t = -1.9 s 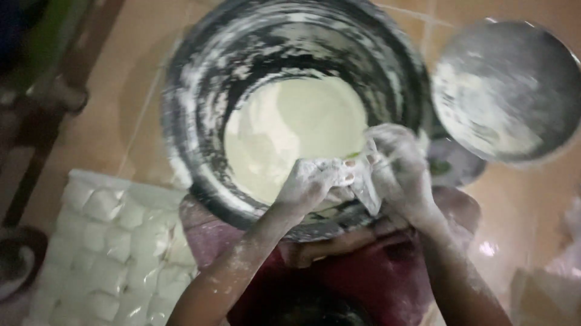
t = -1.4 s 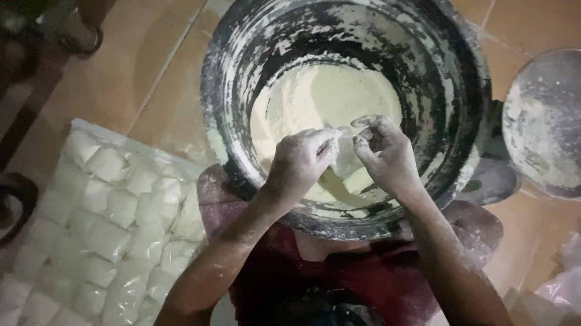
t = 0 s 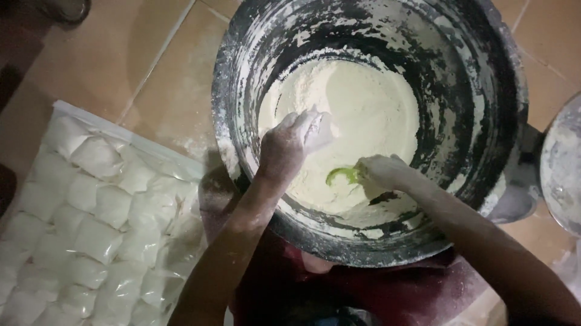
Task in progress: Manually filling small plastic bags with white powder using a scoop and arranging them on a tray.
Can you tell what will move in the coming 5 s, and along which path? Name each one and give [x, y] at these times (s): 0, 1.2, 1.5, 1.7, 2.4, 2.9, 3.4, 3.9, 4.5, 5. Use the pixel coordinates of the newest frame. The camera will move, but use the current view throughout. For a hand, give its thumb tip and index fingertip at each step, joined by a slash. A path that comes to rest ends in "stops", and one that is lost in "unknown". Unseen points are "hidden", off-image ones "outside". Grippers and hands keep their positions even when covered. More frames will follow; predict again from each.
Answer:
green plastic scoop: [349, 175] [396, 166] [355, 155] [334, 152] [397, 142] [347, 175] [372, 166] [383, 160] [394, 154] [362, 174]
small clear plastic bag: [320, 132] [325, 147] [322, 147] [325, 146] [335, 143] [331, 137] [325, 145] [307, 153] [323, 146] [455, 138]
left hand: [315, 127]/[317, 117] [321, 144]/[321, 135] [329, 146]/[330, 148] [321, 141]/[321, 146] [320, 150]/[322, 149] [321, 146]/[326, 132] [326, 150]/[329, 142] [325, 150]/[319, 152] [328, 154]/[332, 146] [568, 128]/[532, 131]
right hand: [365, 175]/[365, 171] [410, 182]/[412, 167] [368, 166]/[369, 166] [356, 147]/[360, 157] [422, 141]/[428, 149] [356, 187]/[359, 186] [399, 183]/[390, 179] [339, 153]/[340, 158] [347, 174]/[350, 173] [579, 201]/[577, 195]

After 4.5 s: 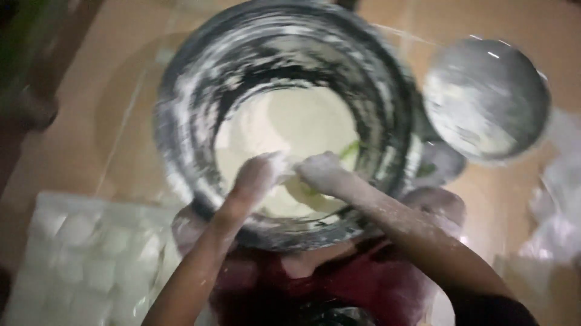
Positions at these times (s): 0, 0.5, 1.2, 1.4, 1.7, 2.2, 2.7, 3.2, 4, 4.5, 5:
green plastic scoop: [343, 156] [324, 181] [324, 181] [324, 181] [324, 181] [322, 184] [313, 191] [368, 156] [521, 75] [547, 82] [349, 176]
small clear plastic bag: [287, 168] [369, 125] [457, 117] [457, 117] [471, 117] [471, 117] [471, 117] [471, 117] [452, 112] [472, 111] [499, 136]
left hand: [281, 169]/[284, 162] [399, 87]/[381, 97] [505, 82]/[494, 83] [475, 83]/[469, 71] [316, 132]/[314, 116] [270, 159]/[268, 145] [275, 154]/[268, 142] [299, 147]/[294, 125] [442, 91]/[457, 84] [456, 78]/[473, 69] [491, 100]/[521, 94]
right hand: [305, 182]/[309, 181] [446, 137]/[441, 132] [532, 120]/[532, 117] [531, 132]/[537, 107] [410, 163]/[408, 148] [327, 184]/[325, 176] [332, 186]/[328, 178] [398, 170]/[402, 164] [552, 92]/[570, 92] [571, 96]/outside [323, 188]/[315, 168]

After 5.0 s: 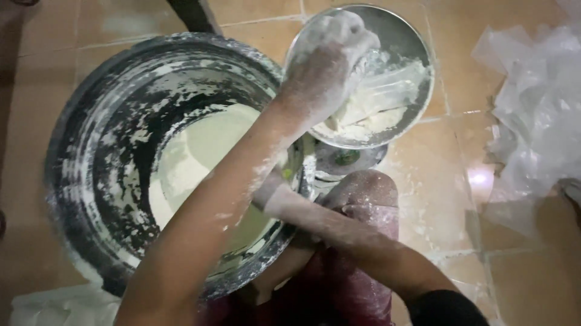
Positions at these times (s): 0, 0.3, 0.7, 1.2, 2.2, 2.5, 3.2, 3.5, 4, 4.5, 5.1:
green plastic scoop: [287, 172] [280, 179] [269, 189] [256, 201] stops
small clear plastic bag: [374, 95] [377, 106] [390, 85] [339, 91] [205, 154] [227, 119] [149, 293] outside [192, 318] [192, 315] hidden
left hand: [352, 62]/[373, 47] [400, 74]/[408, 68] [383, 80]/[388, 74] [331, 62]/[329, 55] [173, 155]/[159, 140] [154, 229]/[147, 213] [147, 320]/[126, 319] outside outside [230, 321]/[217, 319] [368, 242]/[373, 231]
right hand: [255, 196]/[245, 178] [259, 213]/[248, 192] [305, 199]/[299, 187] [347, 86]/[358, 73] [230, 121]/[229, 116] [257, 84]/[240, 84] outside outside outside/[172, 317] outside [453, 226]/[453, 221]

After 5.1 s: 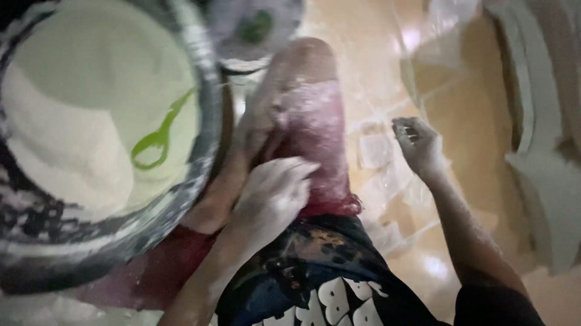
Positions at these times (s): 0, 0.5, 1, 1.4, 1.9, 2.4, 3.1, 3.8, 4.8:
green plastic scoop: [160, 139] [160, 139] [160, 139] [160, 139] [160, 139] [188, 154] [136, 76] [140, 130] [120, 133]
small clear plastic bag: [378, 149] [377, 147] [353, 133] [225, 136] [54, 150] [4, 135] [1, 117] [99, 139] [106, 148]
left hand: [310, 181]/[314, 167] [358, 138]/[355, 137] [346, 139]/[334, 127] [223, 170]/[204, 157] outside/[19, 163] outside outside [73, 127]/[88, 132] [78, 109]/[87, 127]
right hand: [392, 131]/[391, 126] [354, 162]/[361, 157] [368, 140]/[373, 138] [267, 150]/[276, 147] [90, 138]/[109, 140] [198, 153]/[196, 144] [114, 90]/[138, 96] [172, 135]/[164, 111] [121, 103]/[126, 106]

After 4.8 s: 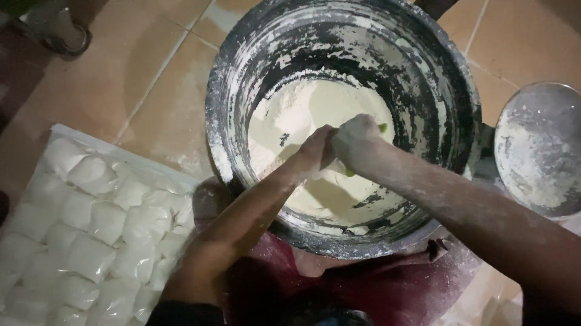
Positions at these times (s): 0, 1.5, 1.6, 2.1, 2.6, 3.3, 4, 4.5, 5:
green plastic scoop: [356, 161] [377, 151] [368, 150] [369, 158] [371, 165] [382, 165] [382, 165] [382, 165] [345, 167]
small clear plastic bag: [332, 159] [339, 151] [336, 149] [338, 145] [339, 140] [396, 142] [537, 142] [524, 147] [524, 147]
left hand: [342, 133]/[337, 143] [337, 142]/[332, 147] [338, 145]/[335, 150] [340, 152]/[341, 150] [341, 130]/[333, 138] [413, 114]/[391, 119] [571, 106]/[553, 117] [434, 106]/[437, 88] [308, 121]/[306, 119]
right hand: [366, 148]/[369, 152] [404, 158]/[392, 149] [393, 154]/[386, 151] [344, 153]/[349, 155] [391, 161]/[392, 153] [454, 157]/[447, 161] outside [522, 166]/[529, 148] [363, 166]/[363, 158]

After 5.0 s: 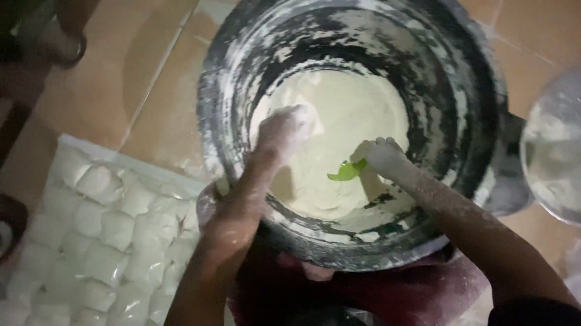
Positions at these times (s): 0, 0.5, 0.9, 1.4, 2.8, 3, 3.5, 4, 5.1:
green plastic scoop: [350, 169] [345, 171] [338, 167] [381, 161] [381, 158] [351, 161] [357, 161] [362, 160] [362, 160]
small clear plastic bag: [556, 161] [556, 161] [556, 161] [556, 161] [556, 161] [556, 161] [561, 150] [505, 131] [161, 254]
left hand: [309, 123]/[307, 120] [310, 126]/[307, 123] [310, 126]/[309, 122] [353, 113]/[356, 99] outside outside [569, 112]/[566, 116] [421, 111]/[414, 78] [154, 249]/[155, 225]
right hand: [371, 165]/[371, 156] [365, 162]/[363, 148] [362, 169]/[362, 160] [423, 190]/[430, 170] [469, 203]/[468, 195] [431, 184]/[443, 160] [568, 175]/[573, 165] [567, 142]/[574, 130] [152, 256]/[145, 245]

